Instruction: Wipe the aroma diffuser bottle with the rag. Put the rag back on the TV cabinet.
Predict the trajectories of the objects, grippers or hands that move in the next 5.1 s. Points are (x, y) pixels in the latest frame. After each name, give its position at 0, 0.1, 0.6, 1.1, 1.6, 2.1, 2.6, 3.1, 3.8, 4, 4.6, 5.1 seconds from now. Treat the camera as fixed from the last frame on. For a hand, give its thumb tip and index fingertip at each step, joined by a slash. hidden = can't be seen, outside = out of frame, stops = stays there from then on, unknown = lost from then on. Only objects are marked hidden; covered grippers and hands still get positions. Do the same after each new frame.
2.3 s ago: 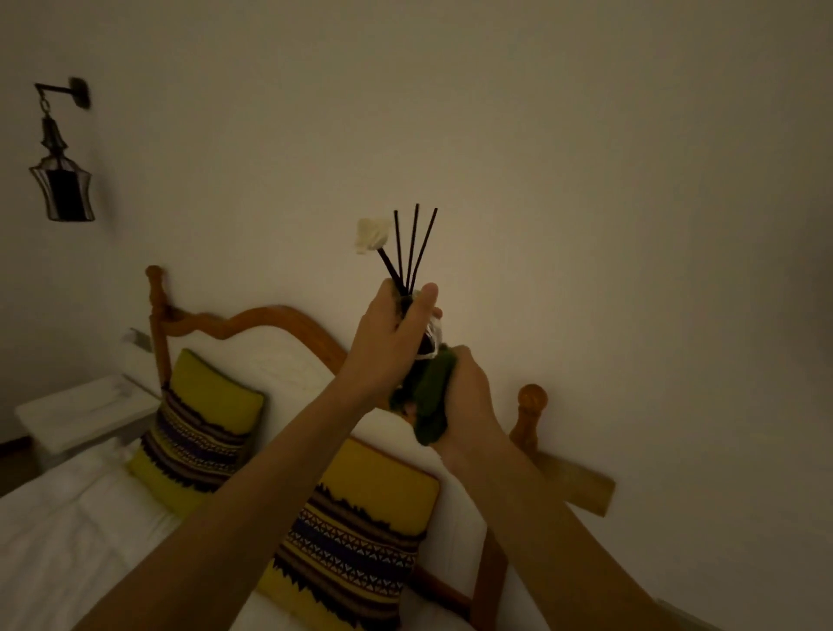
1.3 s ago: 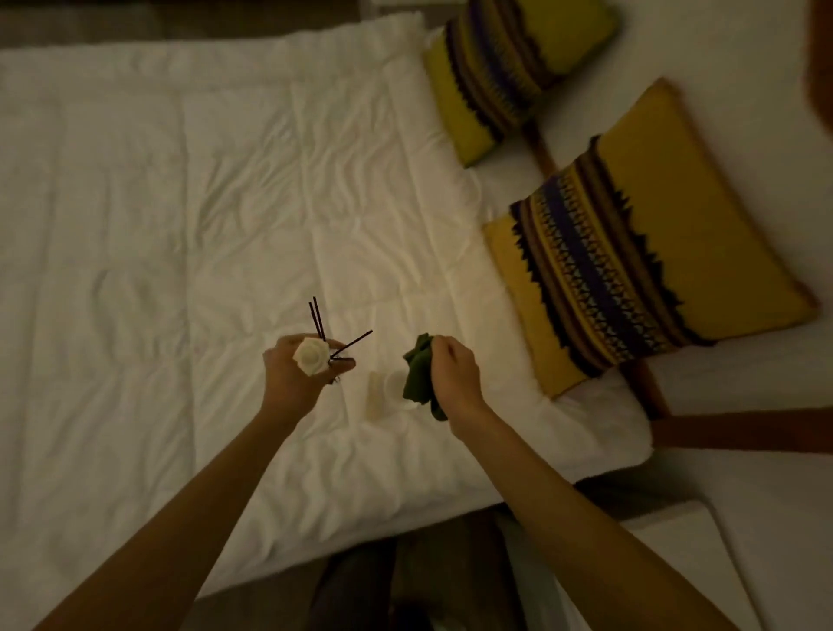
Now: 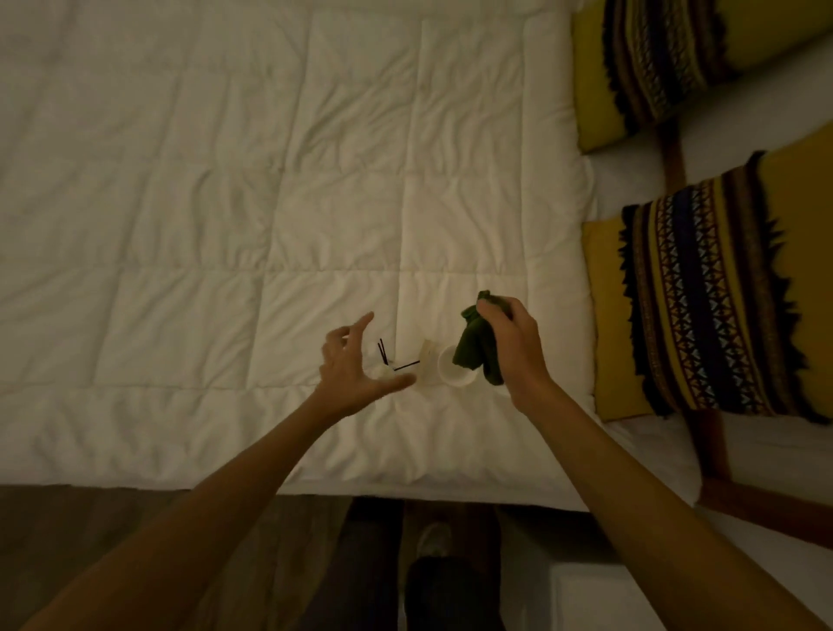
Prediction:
green rag: (479, 340) (471, 343) (225, 563) hidden hidden hidden hidden hidden hidden hidden hidden outside
left hand: (413, 380)/(376, 318) (439, 361)/(424, 328) (235, 535)/(227, 490) unknown
right hand: (479, 303)/(477, 308) (467, 313)/(471, 305) (188, 522)/(223, 400) outside unknown

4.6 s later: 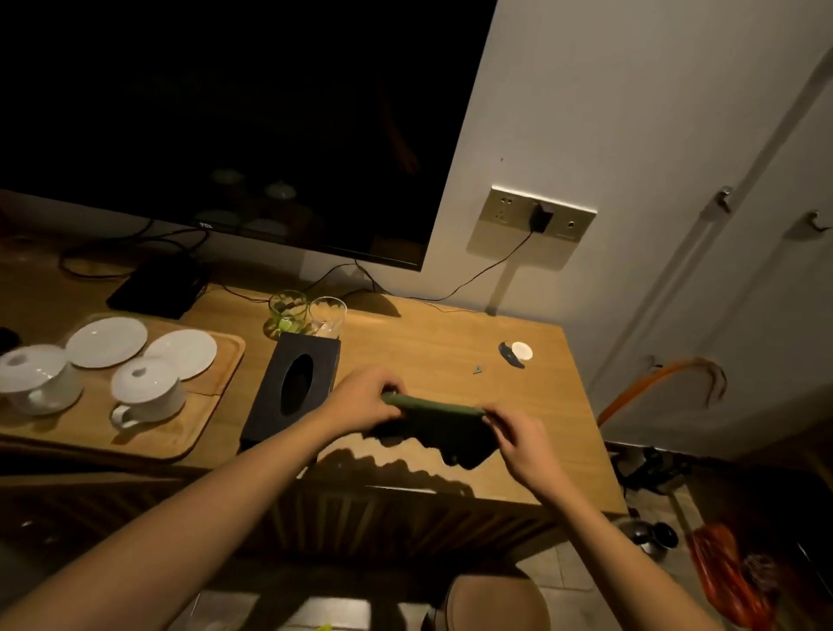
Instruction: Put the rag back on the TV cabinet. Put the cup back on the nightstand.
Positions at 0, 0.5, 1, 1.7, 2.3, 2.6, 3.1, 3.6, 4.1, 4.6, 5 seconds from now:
green rag: (439, 427) (415, 455) (432, 450) (443, 486) hidden hidden hidden hidden hidden hidden hidden
left hand: (402, 410)/(406, 401) (358, 490)/(372, 483) (378, 480)/(377, 462) (208, 434)/(149, 377) unknown
right hand: (488, 422)/(474, 409) (466, 506)/(446, 489) (466, 468)/(457, 475) (325, 391)/(320, 335) unknown

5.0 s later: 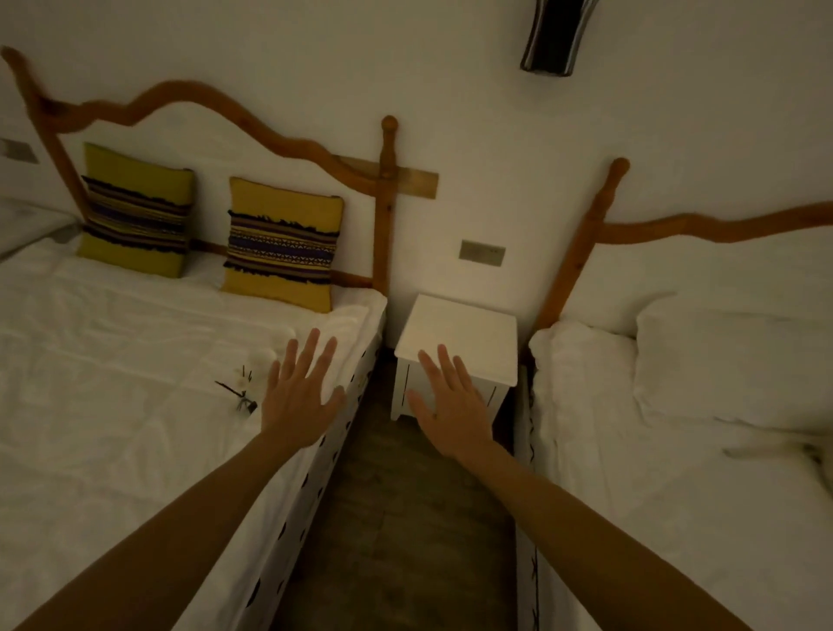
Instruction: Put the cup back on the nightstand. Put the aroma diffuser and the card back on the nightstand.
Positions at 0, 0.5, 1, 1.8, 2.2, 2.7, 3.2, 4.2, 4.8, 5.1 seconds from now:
white cup: (262, 360) (262, 360) (262, 360) (281, 332) (377, 288) (431, 292) stops
white cup: (282, 336) (282, 336) (282, 336) (298, 309) (402, 283) (450, 295) stops
left hand: (343, 385)/(329, 338) (297, 336)/(277, 306) (278, 337)/(245, 328) (296, 338)/(271, 328) (382, 298)/(377, 281) (431, 302)/(431, 285) (437, 301)/(437, 285) (331, 305)/(307, 282) (182, 369)/(166, 371) (230, 414)/(207, 413)
right hand: (409, 385)/(424, 347) (350, 311)/(356, 291) (314, 323)/(306, 301) (295, 322)/(294, 301) (393, 291)/(406, 277) (441, 301)/(456, 290) (444, 304)/(459, 293) (360, 290)/(362, 280) (272, 341)/(263, 332) (256, 372)/(227, 379)

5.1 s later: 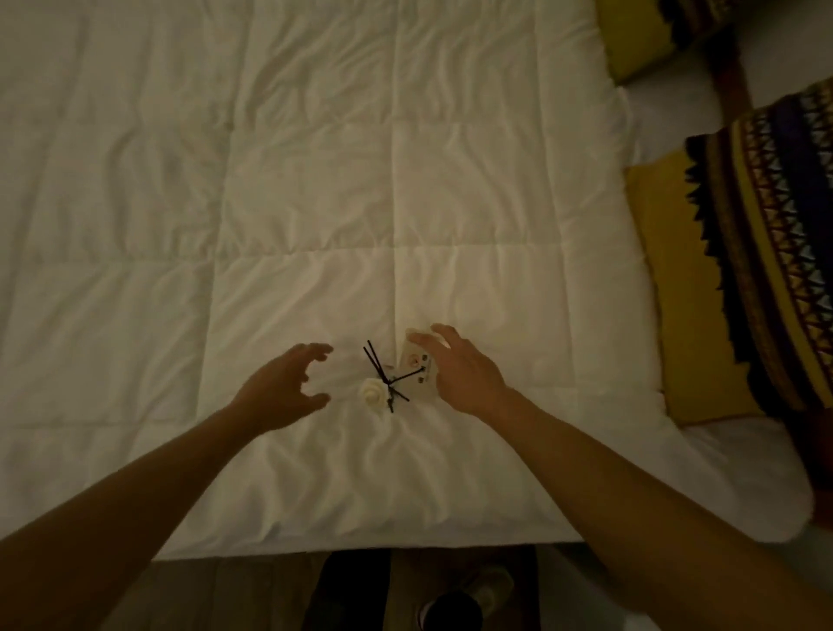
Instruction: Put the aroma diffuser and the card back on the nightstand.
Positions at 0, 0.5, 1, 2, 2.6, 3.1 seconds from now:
reed diffuser with white flower: (385, 386) (390, 387) (531, 443) outside outside outside
small white card: (415, 363) (443, 371) (593, 460) outside outside outside
left hand: (332, 399)/(332, 349) (388, 396)/(399, 370) (504, 437)/(514, 415) outside outside outside
right hand: (448, 375)/(413, 334) (444, 365)/(437, 357) (598, 464)/(597, 452) outside outside outside

